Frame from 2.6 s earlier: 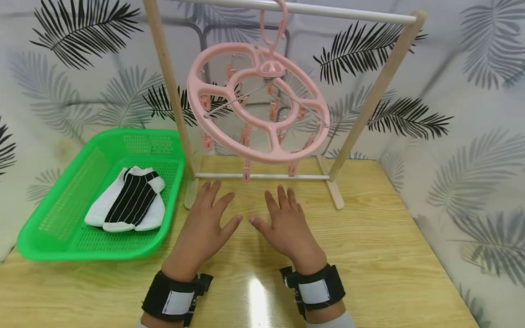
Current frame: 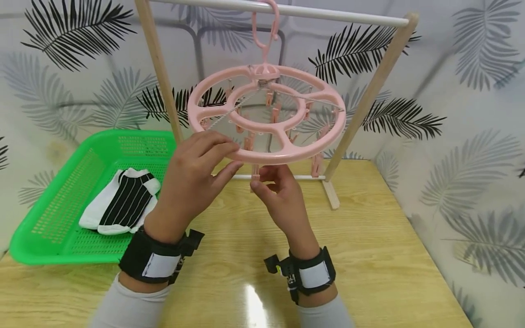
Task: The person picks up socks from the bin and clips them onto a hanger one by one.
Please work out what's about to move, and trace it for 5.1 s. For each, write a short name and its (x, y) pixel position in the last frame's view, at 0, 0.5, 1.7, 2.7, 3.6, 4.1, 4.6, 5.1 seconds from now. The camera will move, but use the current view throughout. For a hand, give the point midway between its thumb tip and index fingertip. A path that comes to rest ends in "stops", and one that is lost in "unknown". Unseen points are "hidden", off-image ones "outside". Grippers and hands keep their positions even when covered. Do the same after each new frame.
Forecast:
pink round clip hanger: (267, 108) (267, 108) (253, 108) stops
black and white striped sock: (128, 200) (128, 200) (128, 200) (137, 202) (154, 180) (176, 189) (227, 221) (239, 226)
left hand: (244, 157) (244, 159) (150, 150) (143, 175) (155, 151) (174, 168) (232, 198) (244, 203)

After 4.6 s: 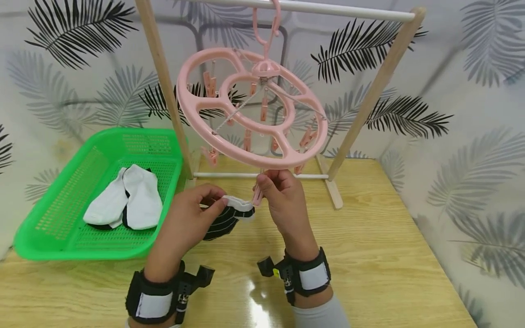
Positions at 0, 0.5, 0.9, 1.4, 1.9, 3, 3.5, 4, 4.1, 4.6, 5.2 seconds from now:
pink round clip hanger: (255, 106) (254, 106) (254, 105) (254, 105) (254, 104) (259, 105) (262, 106) (269, 110) (270, 111) (269, 110) (261, 111)
black and white striped sock: (224, 220) (236, 225) (238, 225) (239, 219) (239, 218) (248, 212) (233, 208) stops
left hand: (232, 196) (244, 201) (246, 199) (246, 196) (240, 191) (245, 155) (242, 153) (236, 153) (235, 155) (235, 161) (227, 163)
right hand: (261, 177) (259, 177) (257, 177) (255, 177) (252, 178) (256, 176) (260, 174) (308, 175) (322, 172) (314, 161) (292, 165)

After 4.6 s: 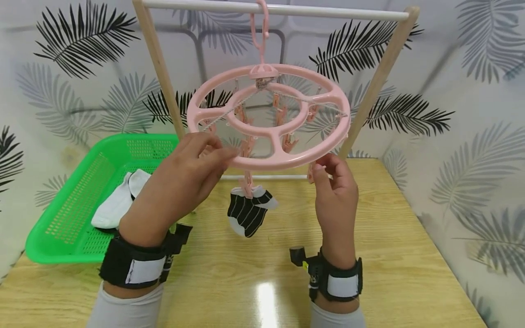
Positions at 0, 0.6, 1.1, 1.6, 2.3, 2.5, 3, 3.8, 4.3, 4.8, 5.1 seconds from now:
pink round clip hanger: (267, 112) (260, 113) (257, 114) (258, 114) (258, 114) (259, 115) (257, 113) (262, 112) (260, 112) (268, 111) (260, 111)
white sock: (139, 183) hidden hidden hidden hidden hidden hidden (150, 202) (152, 200) (151, 191) (153, 186)
left hand: (236, 163) (227, 165) (223, 162) (219, 162) (216, 161) (218, 162) (211, 151) (150, 166) (155, 168) (156, 156) (157, 151)
right hand: (313, 161) (292, 165) (286, 171) (288, 177) (284, 181) (284, 181) (281, 181) stops

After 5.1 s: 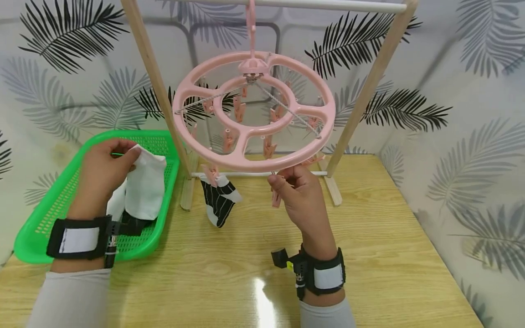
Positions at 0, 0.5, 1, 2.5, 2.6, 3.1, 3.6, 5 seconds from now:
white sock: (145, 185) (184, 193) (235, 238) (256, 231) (254, 231) (253, 223) (251, 223) (258, 216)
left hand: (149, 148) (186, 178) (237, 199) (259, 200) (259, 199) (254, 195) (248, 193) (242, 164)
right hand: (272, 179) (271, 180) (279, 175) (266, 178) (265, 178) (262, 177) stops

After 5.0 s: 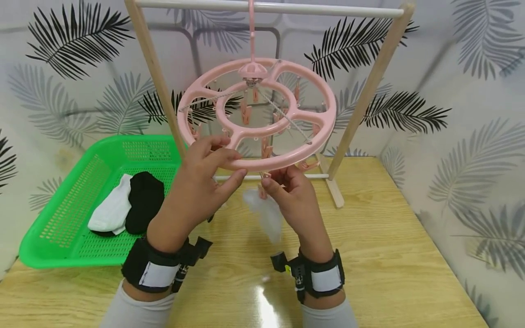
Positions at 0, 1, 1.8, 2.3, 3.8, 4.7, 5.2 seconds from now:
pink round clip hanger: (257, 111) (250, 111) (250, 112) (257, 116) (255, 114) (269, 110) (268, 110)
white sock: (266, 214) (250, 208) stops
left hand: (246, 166) (230, 158) (219, 158) (219, 162) (211, 163) (154, 176) (151, 177)
right hand: (266, 175) (320, 162) (289, 169) (292, 174) (281, 185) (275, 183) (274, 184)

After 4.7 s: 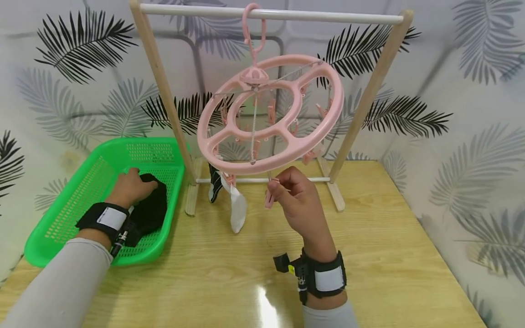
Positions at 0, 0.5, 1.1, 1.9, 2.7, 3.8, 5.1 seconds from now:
black sock: (150, 206) (153, 203) (153, 198) (152, 188) (219, 217) (246, 229) (252, 222)
left hand: (157, 174) (155, 175) (164, 169) (154, 165) (209, 190) (248, 202) (250, 200)

